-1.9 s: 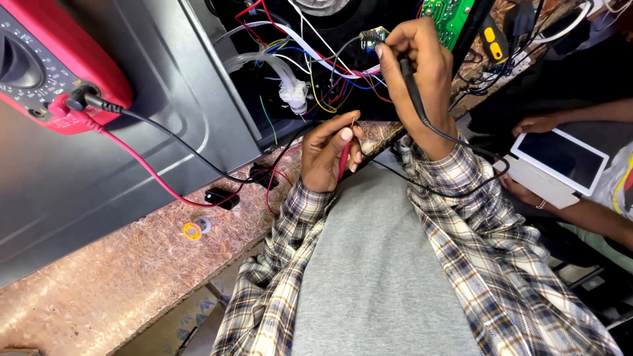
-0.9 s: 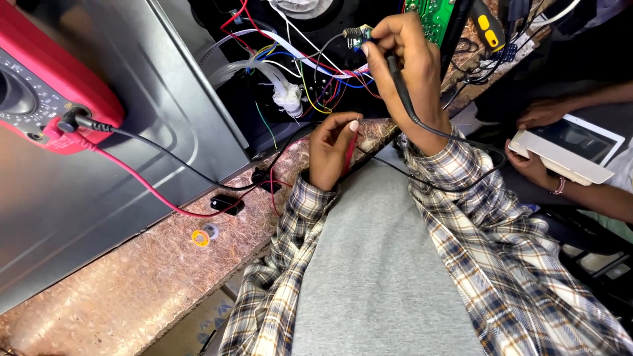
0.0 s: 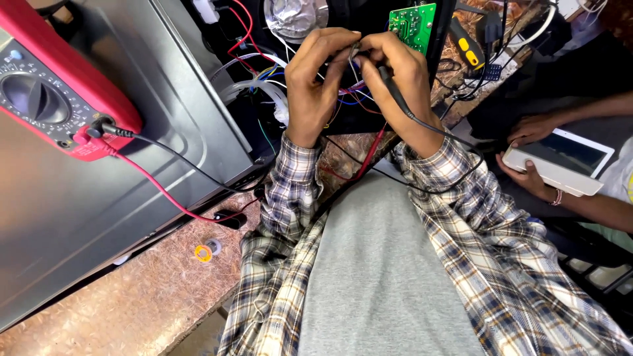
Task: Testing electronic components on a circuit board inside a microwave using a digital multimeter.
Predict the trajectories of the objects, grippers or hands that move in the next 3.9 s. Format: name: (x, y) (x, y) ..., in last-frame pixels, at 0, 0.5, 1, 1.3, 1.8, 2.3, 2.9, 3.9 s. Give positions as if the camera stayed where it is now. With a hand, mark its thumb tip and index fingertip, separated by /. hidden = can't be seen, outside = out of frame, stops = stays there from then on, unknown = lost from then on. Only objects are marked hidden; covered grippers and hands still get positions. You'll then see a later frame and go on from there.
black multimeter probe: (393, 89) (404, 83) (428, 73) (439, 73) (419, 88) (395, 83) (410, 56) (403, 62)
small circuit board with blue components: (357, 53) (358, 55) (371, 53) (368, 50) (369, 57) (370, 61) stops
short gray wire with connector: (353, 61) (370, 44) (395, 40) (393, 30) (410, 50) (425, 69) (437, 51) (423, 72)
left hand: (346, 48)/(359, 37) (355, 34)/(366, 23) (371, 46)/(386, 25) (374, 53)/(380, 24) (377, 63)/(376, 25) (377, 68)/(374, 30) (372, 66)/(367, 36) (368, 65)/(377, 42)
right hand: (360, 58)/(359, 49) (362, 47)/(365, 42) (381, 39)/(385, 40) (393, 34)/(396, 23) (396, 50)/(390, 15) (387, 47)/(398, 50) (394, 49)/(389, 52) (382, 54)/(383, 56)

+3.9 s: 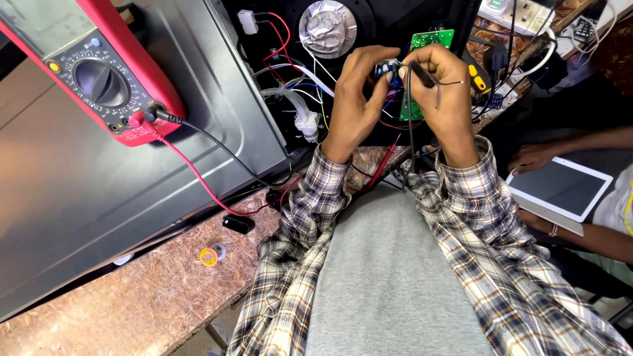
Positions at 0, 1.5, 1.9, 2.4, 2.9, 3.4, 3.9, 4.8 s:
black multimeter probe: (421, 74) (468, 69) (453, 75) (459, 87) (463, 67) (471, 48) (469, 45) (496, 87)
small circuit board with blue components: (388, 72) (392, 57) (394, 54) (396, 54) (395, 52) (395, 53) (395, 56) (396, 62)
short gray wire with connector: (439, 84) (456, 46) (441, 55) (443, 45) (444, 34) (437, 16) (426, 10) (418, 32)
left hand: (390, 74)/(400, 54) (387, 68)/(385, 39) (389, 66)/(386, 37) (390, 68)/(385, 54) (389, 63)/(383, 64) (379, 69)/(393, 58) (417, 19)/(424, 7) (418, 23)/(429, 19)
right hand: (402, 66)/(403, 68) (446, 40)/(432, 33) (430, 47)/(417, 41) (440, 55)/(425, 48) (435, 32)/(420, 30) (442, 10)/(436, 8) (441, 12)/(428, 5) (469, 50)/(463, 48)

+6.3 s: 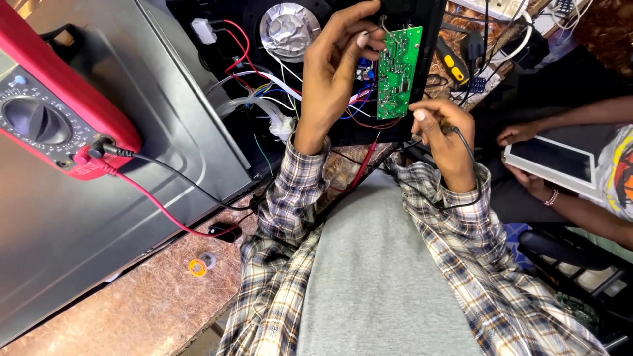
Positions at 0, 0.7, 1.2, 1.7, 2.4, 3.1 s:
black multimeter probe: (445, 131) (360, 178) (370, 203) (373, 241) (361, 197) (346, 191)
left hand: (365, 33)/(376, 4) (353, 162)/(358, 148) (359, 212)/(359, 206) (355, 245)/(363, 239) (349, 213)/(355, 212) (350, 201)/(349, 197)
right hand: (417, 108)/(410, 109) (368, 184)/(353, 172) (370, 208)/(368, 195) (404, 201)/(400, 196) (485, 75)/(485, 60) (481, 65)/(479, 48)

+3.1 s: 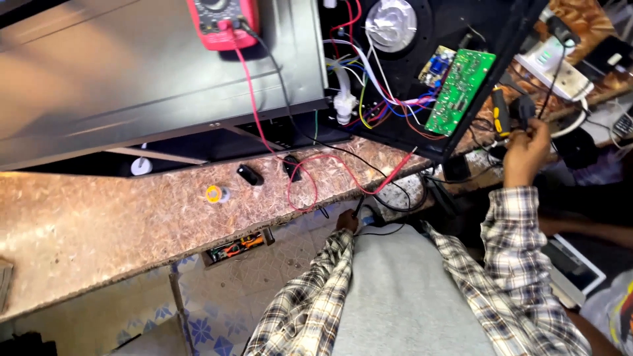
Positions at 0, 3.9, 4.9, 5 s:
black power plug: (525, 107) (627, 104) hidden hidden
left hand: (357, 216)/(357, 213) (210, 112)/(213, 107) (396, 188)/(401, 202) (403, 189)/(403, 206)
right hand: (522, 135)/(527, 120) (605, 122)/(575, 124) (567, 92)/(548, 106) (566, 95)/(544, 102)

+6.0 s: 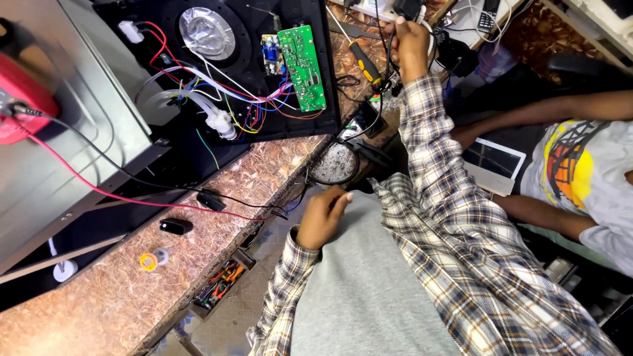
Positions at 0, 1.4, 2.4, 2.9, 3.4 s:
red multimeter probe: hidden hidden hidden (310, 205) (372, 219)
black power plug: (408, 8) (399, 12) (391, 19) stops
left hand: (351, 195)/(347, 205) (355, 212)/(349, 212) (300, 196)/(299, 209) (328, 213)/(322, 225) (258, 229)/(272, 245)
right hand: (399, 18)/(387, 28) (394, 21)/(391, 36) (412, 46)/(409, 42) (357, 183)/(350, 184) (364, 238)/(358, 232)

